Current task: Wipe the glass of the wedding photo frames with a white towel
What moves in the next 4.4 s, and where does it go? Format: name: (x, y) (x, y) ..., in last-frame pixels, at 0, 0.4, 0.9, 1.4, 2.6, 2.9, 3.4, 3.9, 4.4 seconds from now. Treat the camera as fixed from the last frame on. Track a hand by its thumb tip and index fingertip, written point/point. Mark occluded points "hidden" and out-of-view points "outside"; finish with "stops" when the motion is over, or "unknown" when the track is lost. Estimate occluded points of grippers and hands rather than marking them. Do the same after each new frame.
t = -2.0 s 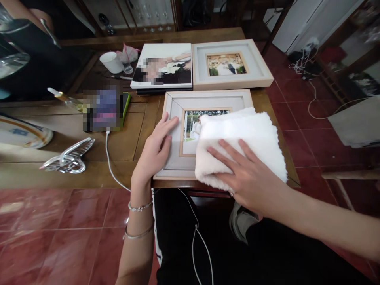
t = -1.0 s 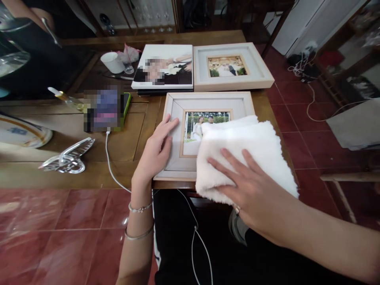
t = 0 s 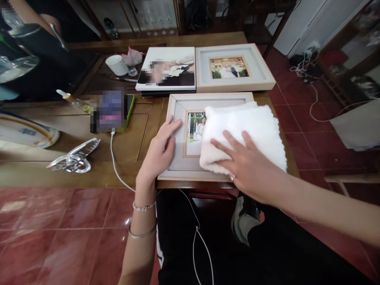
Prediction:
white towel: (242, 140) (234, 123) (232, 109) (229, 148) (227, 148) (229, 96) (227, 143) (219, 127) (218, 107)
right hand: (226, 171)/(211, 160) (223, 149)/(204, 139) (220, 135)/(204, 129) (219, 176)/(197, 171) (214, 177)/(194, 172) (216, 121)/(199, 111) (215, 178)/(197, 165) (211, 151)/(190, 144) (208, 132)/(190, 126)

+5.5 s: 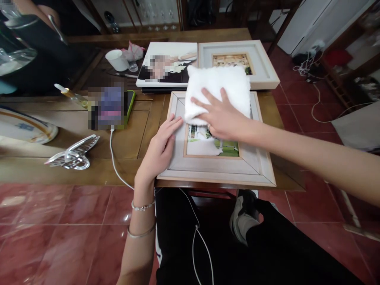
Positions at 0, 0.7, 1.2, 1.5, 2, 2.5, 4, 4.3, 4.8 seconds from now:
white towel: (218, 95) (220, 134) (210, 99) (209, 138) (227, 120) (205, 110) (266, 94) (271, 136) (254, 100)
left hand: (175, 135)/(186, 120) (177, 136)/(181, 117) (175, 134)/(183, 119) (176, 132)/(177, 110) (178, 135)/(180, 111) (174, 133)/(174, 105) (179, 136)/(188, 122) (177, 136)/(187, 122) (177, 136)/(186, 120)
right hand: (209, 123)/(189, 118) (212, 161)/(188, 157) (199, 125)/(180, 118) (200, 162)/(184, 160) (219, 147)/(198, 140) (194, 141)/(181, 137) (257, 117)/(237, 115) (253, 168)/(236, 161) (239, 124)/(221, 110)

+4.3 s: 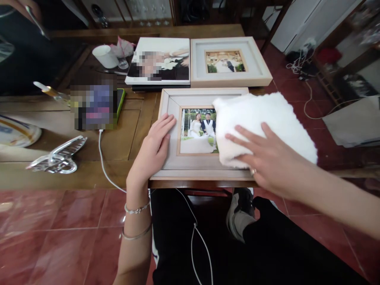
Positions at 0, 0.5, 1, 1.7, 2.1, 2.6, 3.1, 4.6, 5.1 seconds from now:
white towel: (264, 133) (247, 97) (259, 143) (234, 90) (238, 133) (227, 119) (224, 117) (223, 139) (203, 142)
right hand: (247, 165)/(230, 159) (233, 121)/(215, 108) (234, 176)/(217, 159) (216, 113)/(204, 99) (220, 164)/(204, 152) (208, 144)/(194, 130) (205, 141)/(197, 138) (205, 168)/(196, 165) (188, 175)/(180, 170)

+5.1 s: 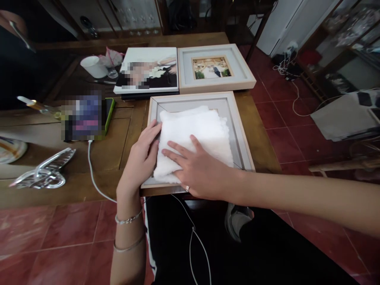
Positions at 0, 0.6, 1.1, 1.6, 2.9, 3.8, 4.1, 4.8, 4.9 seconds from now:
white towel: (194, 146) (240, 122) (228, 88) (242, 161) (226, 149) (229, 170) (221, 140) (220, 158) (216, 164)
right hand: (181, 180)/(173, 175) (229, 150)/(212, 148) (218, 106)/(205, 100) (219, 203)/(202, 185) (209, 180)/(195, 170) (207, 209)/(193, 192) (205, 169)/(192, 157) (209, 190)/(192, 183) (211, 199)/(191, 191)

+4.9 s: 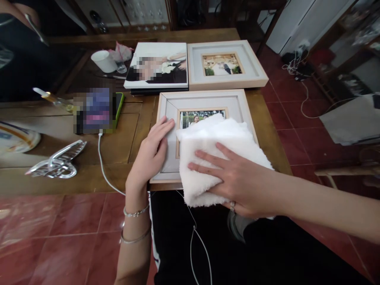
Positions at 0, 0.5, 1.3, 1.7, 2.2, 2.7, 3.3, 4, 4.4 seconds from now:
white towel: (224, 163) (219, 101) (215, 163) (215, 103) (217, 153) (213, 130) (197, 134) (225, 123) (188, 99)
left hand: (166, 138)/(178, 123) (167, 138)/(180, 123) (166, 139)/(179, 123) (166, 139)/(178, 123) (166, 139)/(173, 120) (170, 137)/(175, 120) (165, 135)/(172, 113) (172, 139)/(179, 119) (168, 138)/(176, 139)
right hand: (217, 197)/(198, 188) (211, 128)/(193, 118) (210, 199)/(191, 190) (205, 124)/(188, 113) (206, 182)/(187, 178) (203, 149)/(184, 143) (187, 167)/(181, 165) (210, 145)/(197, 136) (183, 118)/(166, 115)

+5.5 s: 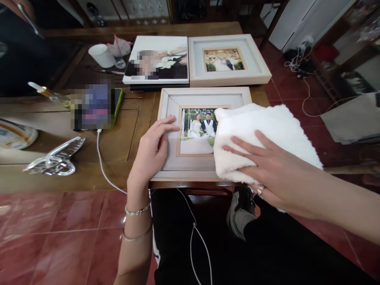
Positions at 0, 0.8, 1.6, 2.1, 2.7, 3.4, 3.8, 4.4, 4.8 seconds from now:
white towel: (265, 149) (255, 123) (242, 99) (251, 147) (209, 148) (249, 105) (244, 107) (226, 120) (223, 97)
left hand: (167, 135)/(180, 130) (166, 135)/(180, 126) (168, 135)/(182, 128) (167, 134)/(180, 125) (167, 134)/(177, 120) (168, 135)/(181, 122) stops
right hand: (242, 180)/(228, 172) (232, 148)/(220, 139) (229, 115)/(214, 109) (231, 182)/(214, 170) (194, 182)/(184, 174) (235, 126)/(218, 120) (224, 137)/(214, 130) (211, 141)/(196, 131) (211, 121)/(193, 116)

